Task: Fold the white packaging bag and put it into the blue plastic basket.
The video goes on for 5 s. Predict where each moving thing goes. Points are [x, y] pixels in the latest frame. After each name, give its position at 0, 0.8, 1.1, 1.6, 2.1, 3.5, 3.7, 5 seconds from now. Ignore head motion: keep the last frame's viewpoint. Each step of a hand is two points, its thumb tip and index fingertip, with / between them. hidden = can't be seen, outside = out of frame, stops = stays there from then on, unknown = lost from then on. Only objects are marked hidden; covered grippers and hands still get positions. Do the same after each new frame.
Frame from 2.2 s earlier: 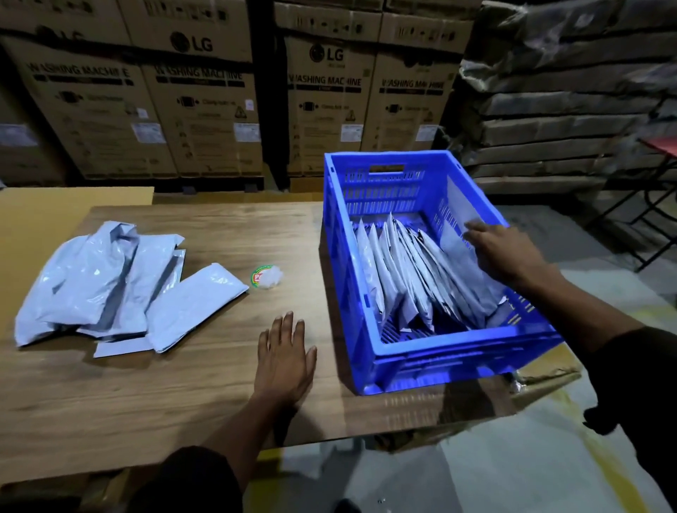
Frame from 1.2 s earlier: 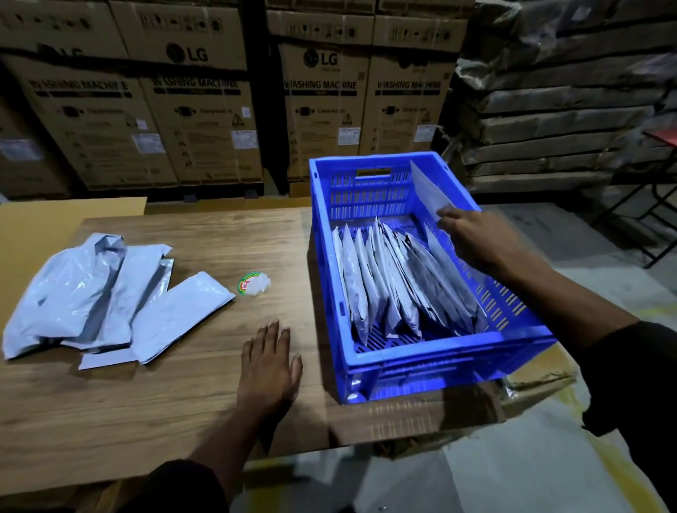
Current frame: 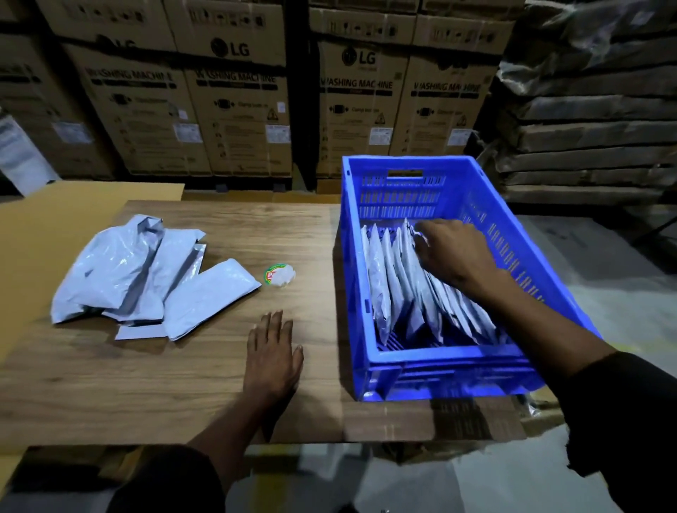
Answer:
white packaging bag with black stripe: [209, 297] [232, 313] [233, 326] [234, 329] stops
left hand: [297, 350]/[287, 330] [242, 342]/[231, 320] [230, 343]/[229, 329] [229, 335]/[228, 323] [227, 337]/[222, 311] [231, 345]/[229, 319] [232, 347]/[230, 321] [217, 339]/[209, 314]
right hand: [420, 239]/[424, 238] [263, 324]/[271, 320] [242, 347]/[257, 319] [235, 334]/[246, 313] [237, 338]/[242, 311] [237, 340]/[242, 313] [235, 340]/[241, 312] [230, 338]/[240, 318]

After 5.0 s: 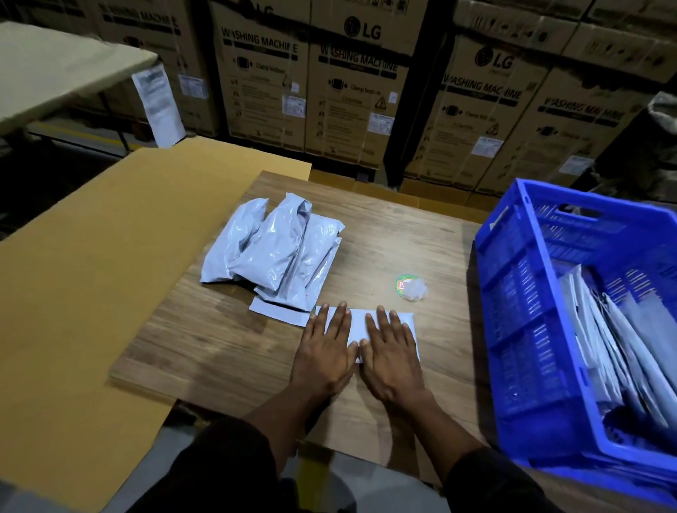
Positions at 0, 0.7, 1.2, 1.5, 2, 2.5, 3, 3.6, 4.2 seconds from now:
white packaging bag with black stripe: [363, 334] [366, 335] [366, 335] [369, 335] [367, 335] [371, 338] [370, 335] [379, 344] [369, 364]
left hand: [352, 341]/[344, 312] [344, 345]/[347, 322] [349, 348]/[347, 316] [348, 348]/[349, 317] [349, 349]/[348, 318] [348, 349]/[355, 317] [343, 352]/[355, 338] [351, 347]/[355, 309] [357, 373]/[362, 356]
right hand: [366, 344]/[371, 322] [372, 354]/[373, 327] [366, 350]/[380, 324] [381, 355]/[399, 320] [363, 350]/[369, 317] [385, 373]/[397, 329] [384, 371]/[382, 355] [419, 351]/[398, 347] [377, 389]/[371, 349]

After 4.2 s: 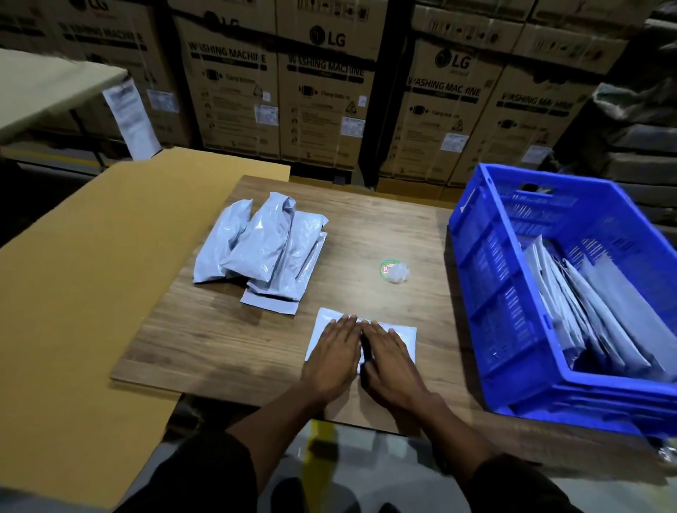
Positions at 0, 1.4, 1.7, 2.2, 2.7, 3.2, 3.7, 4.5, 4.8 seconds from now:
white packaging bag with black stripe: [362, 343] [365, 346] [367, 345] [360, 324] [378, 302] [459, 256] [670, 238] outside outside
bunch of flattened white bags: [578, 307] [578, 307] [578, 307] [578, 307] [578, 307] [578, 307] [578, 307] [554, 297] [561, 297]
left hand: [351, 352]/[355, 337] [352, 350]/[348, 325] [354, 350]/[352, 325] [335, 335]/[352, 320] [349, 329]/[335, 287] [414, 301]/[405, 276] [649, 301]/[627, 249] [632, 365]/[626, 296] outside/[662, 305]
right hand: [371, 363]/[363, 329] [367, 362]/[384, 326] [377, 376]/[387, 341] [375, 368]/[366, 347] [394, 350]/[380, 335] [474, 266]/[466, 246] outside/[668, 241] outside outside

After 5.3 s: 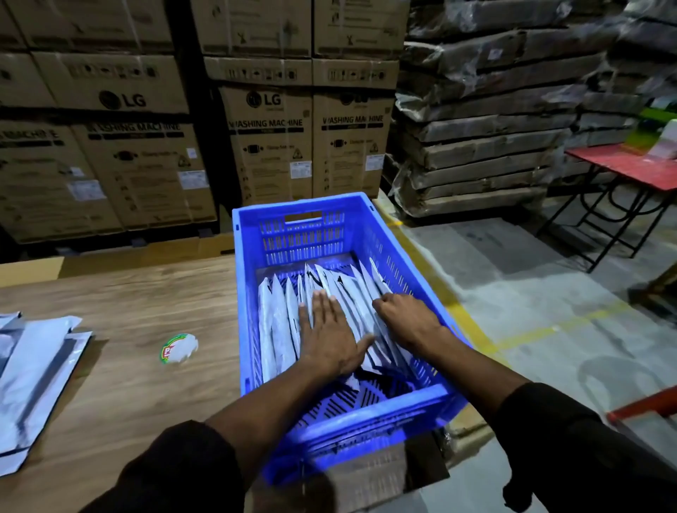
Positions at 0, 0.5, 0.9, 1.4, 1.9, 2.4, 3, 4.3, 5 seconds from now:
white packaging bag with black stripe: [391, 307] [384, 311] [382, 314] [370, 317] [364, 318] hidden hidden hidden hidden
bunch of flattened white bags: [323, 323] [323, 324] [322, 327] [321, 324] [320, 329] [313, 330] [310, 330] stops
left hand: [373, 331]/[330, 294] [371, 331]/[347, 296] [368, 345]/[352, 299] [355, 329]/[334, 286] [350, 337]/[320, 301] [335, 334]/[323, 306] [351, 333]/[317, 307] [350, 346]/[325, 310] [346, 348]/[326, 308]
right hand: [392, 315]/[382, 307] [368, 317]/[363, 289] [363, 330]/[361, 288] [348, 326]/[363, 274] [349, 328]/[356, 285] [340, 323]/[347, 288] [324, 294]/[336, 291] [329, 282]/[329, 295] [332, 281]/[318, 303]

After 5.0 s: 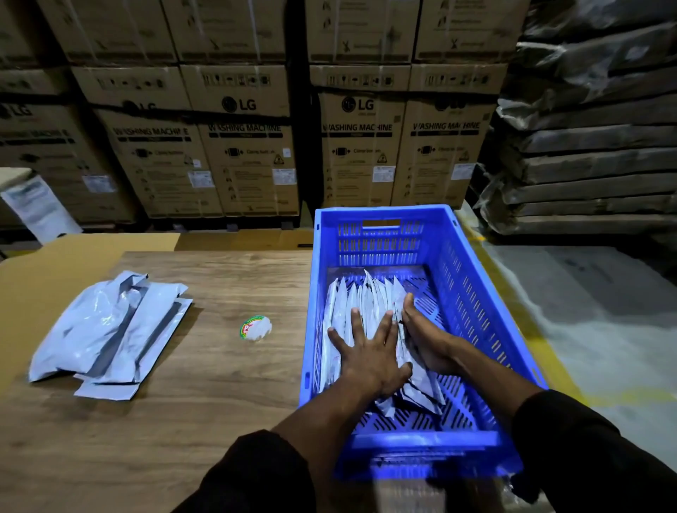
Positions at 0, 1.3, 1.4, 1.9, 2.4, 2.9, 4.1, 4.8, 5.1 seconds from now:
glossy white packaging bag: [97, 323] [97, 323] [97, 323] [97, 323] [103, 322] [124, 326] [195, 401] [204, 403] [207, 402]
left hand: [410, 361]/[395, 316] [406, 351]/[393, 314] [395, 351]/[385, 310] [272, 317]/[270, 295] [128, 374]/[93, 341] [81, 361]/[91, 326] [162, 416]/[179, 381] [187, 408]/[199, 386] [194, 413]/[202, 387]
right hand: [406, 291]/[387, 309] [393, 298]/[403, 301] [394, 300]/[404, 301] [305, 263]/[316, 254] [165, 395]/[177, 376] [155, 371]/[179, 350] [196, 404]/[220, 380] [204, 418]/[207, 383] [205, 419]/[208, 384]

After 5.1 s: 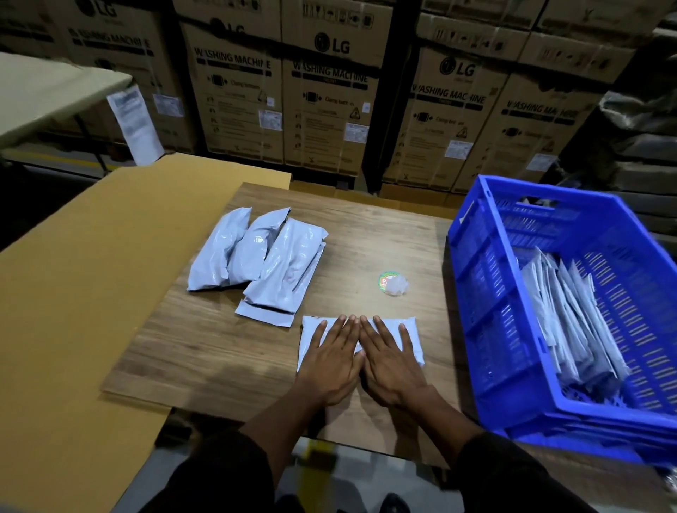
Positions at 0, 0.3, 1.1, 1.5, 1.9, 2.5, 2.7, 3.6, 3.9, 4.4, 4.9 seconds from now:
left hand: [357, 352]/[352, 329] [356, 355]/[351, 330] [350, 349]/[343, 328] [348, 348]/[345, 327] [352, 337]/[352, 327] [334, 345]/[340, 324] [336, 345]/[336, 323] [340, 347]/[338, 324] [339, 348]/[337, 321] [332, 352]/[326, 328] [335, 348]/[330, 330]
right hand: [365, 359]/[361, 327] [364, 360]/[361, 328] [367, 352]/[369, 324] [380, 364]/[393, 329] [378, 361]/[374, 336] [347, 352]/[346, 331] [348, 349]/[355, 330] [363, 360]/[371, 332] [377, 360]/[390, 328] [347, 360]/[349, 335] [350, 354]/[344, 328]

